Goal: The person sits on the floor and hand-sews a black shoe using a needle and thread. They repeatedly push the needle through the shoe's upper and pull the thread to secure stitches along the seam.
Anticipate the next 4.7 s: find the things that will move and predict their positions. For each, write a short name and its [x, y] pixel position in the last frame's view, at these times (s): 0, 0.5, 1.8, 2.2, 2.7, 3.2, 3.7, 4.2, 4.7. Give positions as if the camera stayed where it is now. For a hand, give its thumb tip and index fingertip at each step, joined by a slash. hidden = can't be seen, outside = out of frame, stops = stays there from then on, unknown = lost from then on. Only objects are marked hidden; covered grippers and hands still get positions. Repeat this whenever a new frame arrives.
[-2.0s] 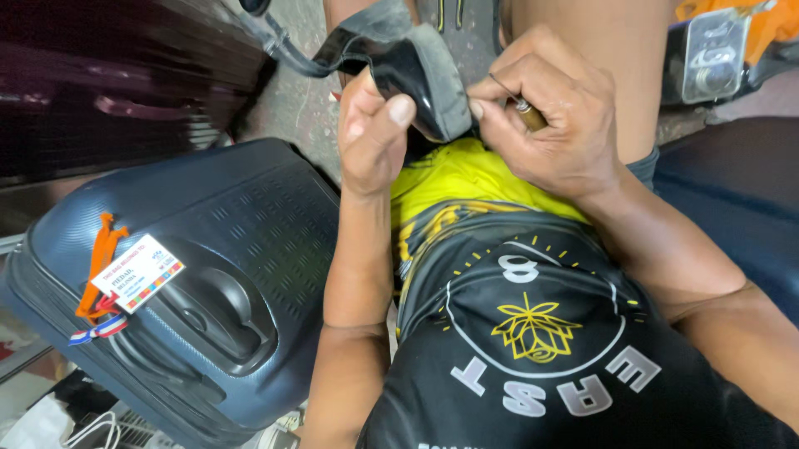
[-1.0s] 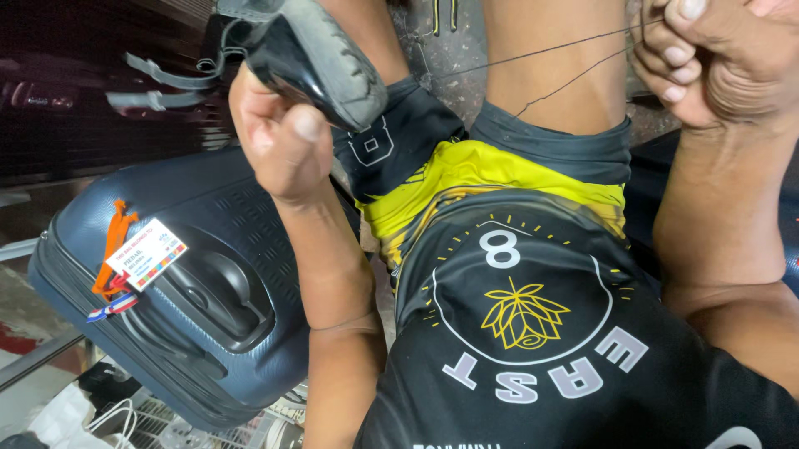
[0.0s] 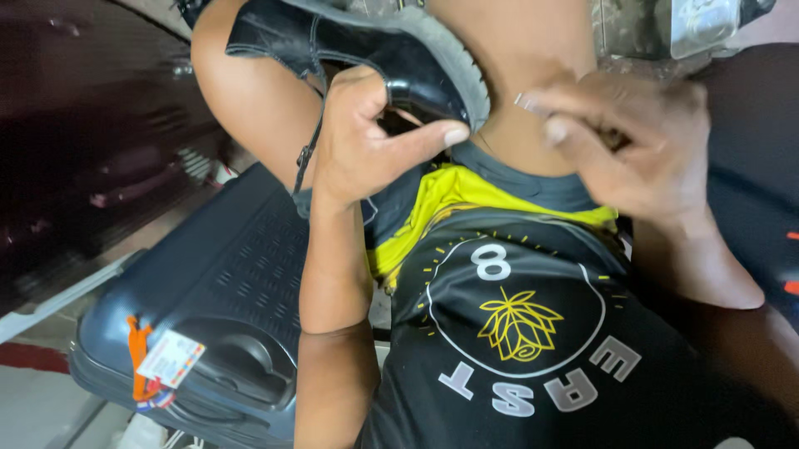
black patent strap shoe: [365, 52] outside [392, 3] [411, 18] [402, 11] outside [489, 28] [483, 27] [465, 3]
brass-handled stitching awl: [587, 125] [582, 79] hidden [634, 63] [602, 64] [629, 42] [713, 7] outside outside
black sewing thread: [482, 140] hidden hidden hidden hidden hidden [394, 80] [502, 66] hidden
left hand: [460, 134]/[439, 119] [477, 93]/[466, 58] [516, 87]/[446, 85] [525, 98]/[482, 71] [522, 90]/[486, 57] [493, 74]/[452, 68] [284, 107]/[297, 120] [495, 43]/[477, 18] [453, 41]/[468, 35]
right hand: [553, 115]/[544, 96] [558, 66]/[538, 38] [589, 55]/[566, 27] [601, 53]/[575, 51] [567, 58]/[589, 50] [578, 50]/[584, 51] [660, 32]/[654, 33] [655, 16]/[649, 17] [642, 31]/[631, 32]

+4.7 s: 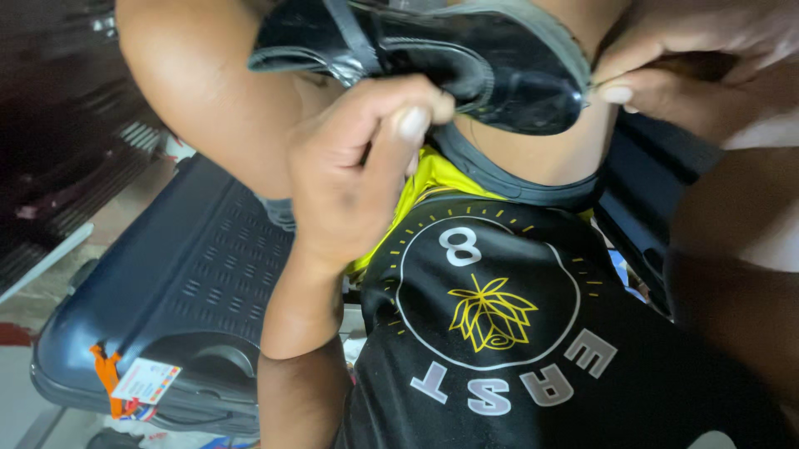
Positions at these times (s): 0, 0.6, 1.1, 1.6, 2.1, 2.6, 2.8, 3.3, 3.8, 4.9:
brass-handled stitching awl: [668, 65] [625, 110] [608, 119] [604, 124] [606, 113] [598, 104] [613, 96] [589, 116] [605, 114] [669, 66]
black sewing thread: hidden hidden hidden hidden hidden hidden [472, 124] [443, 94] [440, 97] [466, 131]
left hand: [415, 123]/[431, 114] [459, 99]/[444, 110] [454, 105]/[438, 117] [451, 110]/[437, 124] [460, 115]/[426, 135] [450, 110]/[418, 133] [454, 131]/[409, 129] [484, 123]/[401, 120] [491, 126]/[410, 127] [387, 155]/[366, 129]
right hand: [611, 86]/[601, 83] [591, 102]/[592, 92] [576, 117]/[583, 103] [577, 127]/[579, 115] [594, 132]/[579, 110] [610, 118]/[578, 91] [603, 115]/[565, 84] [609, 130]/[573, 102] [589, 119]/[559, 85] [606, 81]/[596, 71]

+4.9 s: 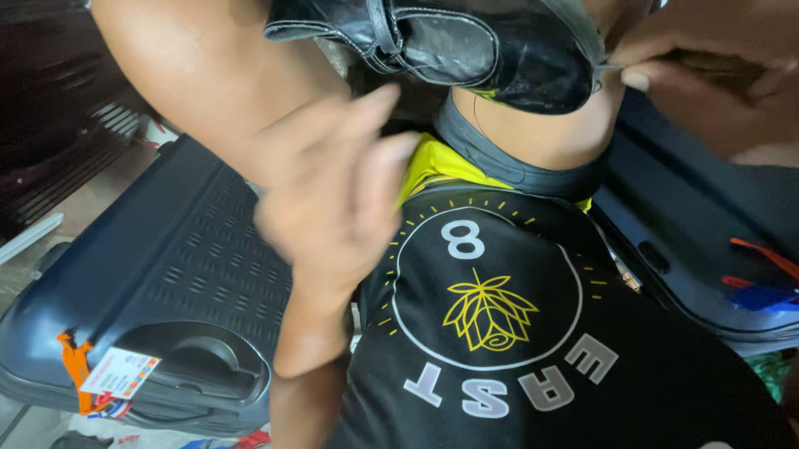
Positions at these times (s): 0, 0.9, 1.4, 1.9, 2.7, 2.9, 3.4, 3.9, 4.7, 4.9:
black patent strap shoe: [443, 40] [440, 23] [440, 28] [434, 29] [431, 31] [443, 26] [406, 27] stops
brass-handled stitching awl: [684, 60] [666, 67] [630, 92] [647, 79] [671, 62] [656, 72] [622, 96] [591, 117] [710, 92] [765, 82]
black sewing thread: [477, 115] hidden hidden hidden [586, 70] [591, 68] hidden hidden [626, 108] [620, 113]
left hand: [390, 138]/[369, 107] [445, 73]/[450, 72] [458, 87]/[437, 112] [460, 86]/[434, 96] [445, 88]/[440, 80] [449, 102]/[448, 82] [596, 94]/[599, 72] [541, 55]/[522, 67] [563, 123]/[597, 49] [558, 144]/[620, 39]
right hand: [618, 73]/[608, 62] [619, 78]/[607, 70] [596, 99]/[616, 83] [598, 100]/[603, 78] [612, 110]/[642, 78] [613, 116]/[650, 85] [602, 142]/[649, 109] [527, 127]/[555, 116] [692, 123]/[678, 137] [700, 115]/[680, 126]

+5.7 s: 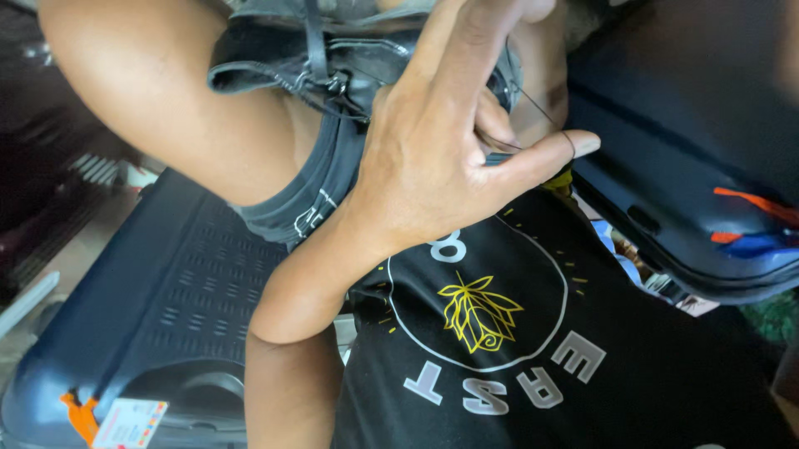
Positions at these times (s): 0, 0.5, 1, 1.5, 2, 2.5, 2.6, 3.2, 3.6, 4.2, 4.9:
black patent strap shoe: [356, 52] [356, 52] [362, 68] [373, 68] [388, 62] [384, 64] [386, 60] [387, 53] [385, 52] [392, 51] [383, 51]
brass-handled stitching awl: hidden hidden [591, 68] [588, 63] [584, 68] [575, 74] [577, 71] [571, 79] [608, 101] [579, 79] [626, 36]
black sewing thread: [543, 115] [547, 91] [466, 112] [406, 126] [360, 138] [218, 152] [213, 152] [214, 150] [360, 95] [562, 85] [271, 84]
left hand: [551, 157]/[513, 7] [447, 126]/[437, 56] [395, 119]/[378, 110] [354, 127]/[344, 111] [335, 163]/[319, 193] [170, 167]/[172, 196] [168, 176]/[173, 188] [380, 91]/[370, 101] [400, 87]/[345, 129] [375, 103]/[359, 114] [421, 112]/[401, 111]
right hand: [599, 90]/[582, 63] [639, 96]/[621, 47] [502, 108]/[555, 25] [499, 106]/[552, 14] [503, 113]/[541, 35] [498, 110]/[530, 35] [499, 111]/[529, 34] [488, 119]/[514, 38] [545, 167]/[557, 9] [494, 144]/[528, 60] [593, 58]/[575, 83]

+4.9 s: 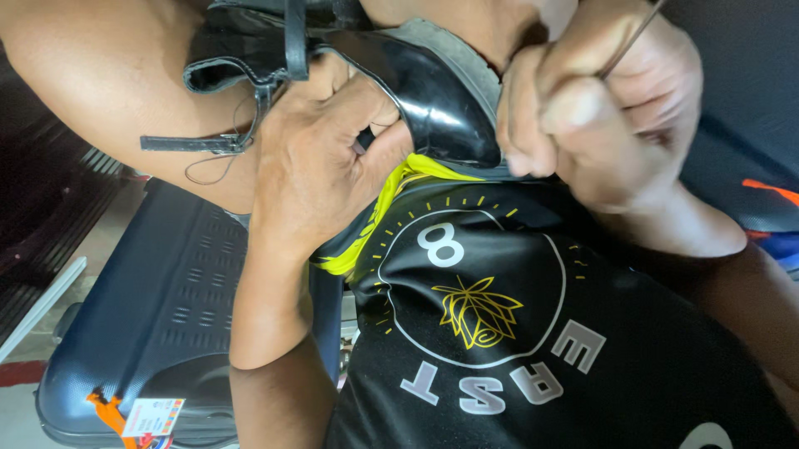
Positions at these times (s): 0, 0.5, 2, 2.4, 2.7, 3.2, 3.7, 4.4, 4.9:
black patent strap shoe: [356, 69] [352, 72] [300, 54] [305, 32] [300, 23] [301, 36] [309, 39] [411, 26] [367, 47]
brass-handled stitching awl: [612, 65] [605, 33] [532, 139] [551, 99] [549, 86] [545, 69] [547, 85] outside [619, 9]
black sewing thread: [210, 170] [486, 32] [268, 134] [268, 134] [268, 134] [268, 134] hidden hidden hidden
left hand: [404, 125]/[381, 127] [432, 136]/[395, 142] [440, 141]/[414, 123] [461, 107]/[406, 85] [462, 96]/[395, 89] [455, 105]/[401, 72] [420, 106]/[380, 87] [330, 178]/[293, 151] [347, 180]/[347, 182]
right hand: [572, 95]/[559, 108] [553, 42]/[552, 88] [526, 129]/[489, 105] [540, 90]/[504, 66] [543, 73]/[518, 60] [507, 78]/[494, 76] [496, 83]/[527, 78] [576, 22]/[574, 25] [542, 48]/[544, 52]

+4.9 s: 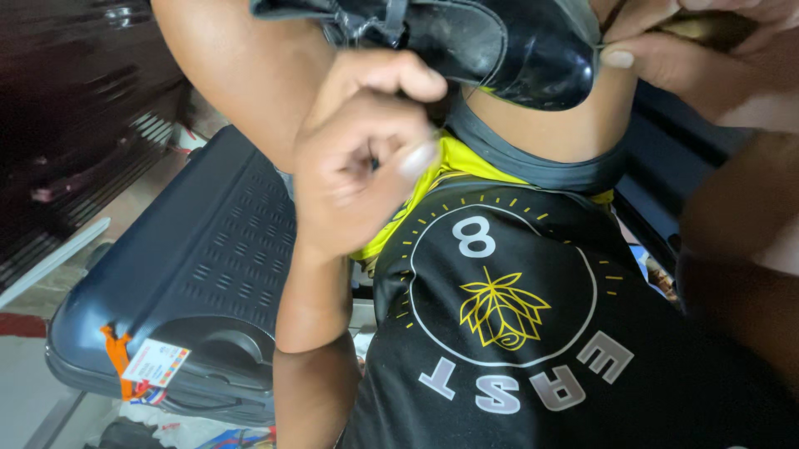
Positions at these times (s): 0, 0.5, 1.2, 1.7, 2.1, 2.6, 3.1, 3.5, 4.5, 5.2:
black patent strap shoe: [449, 32] [429, 23] [427, 28] [422, 17] [412, 18] [411, 43] stops
brass-handled stitching awl: [693, 27] [651, 69] [623, 76] [605, 56] [608, 65] [611, 77] [615, 90] [585, 103] [589, 128] hidden
black sewing thread: hidden hidden hidden hidden [564, 59] [570, 87] [546, 110] [524, 131] [492, 172] [544, 163]
left hand: [421, 133]/[419, 137] [465, 55]/[465, 62] [457, 80]/[440, 108] [451, 79]/[423, 100] [436, 72]/[434, 60] [550, 134]/[526, 93] [495, 108]/[492, 76] [448, 117]/[452, 83] [540, 187]/[524, 70] [553, 178]/[504, 45]
right hand: [612, 56]/[613, 62] [602, 76]/[596, 65] [611, 83]/[595, 70] [611, 93]/[606, 74] [605, 102]/[618, 78] [616, 121]/[648, 89] [540, 123]/[544, 82] [551, 140]/[543, 137] [544, 165]/[552, 138] [622, 152]/[595, 100]

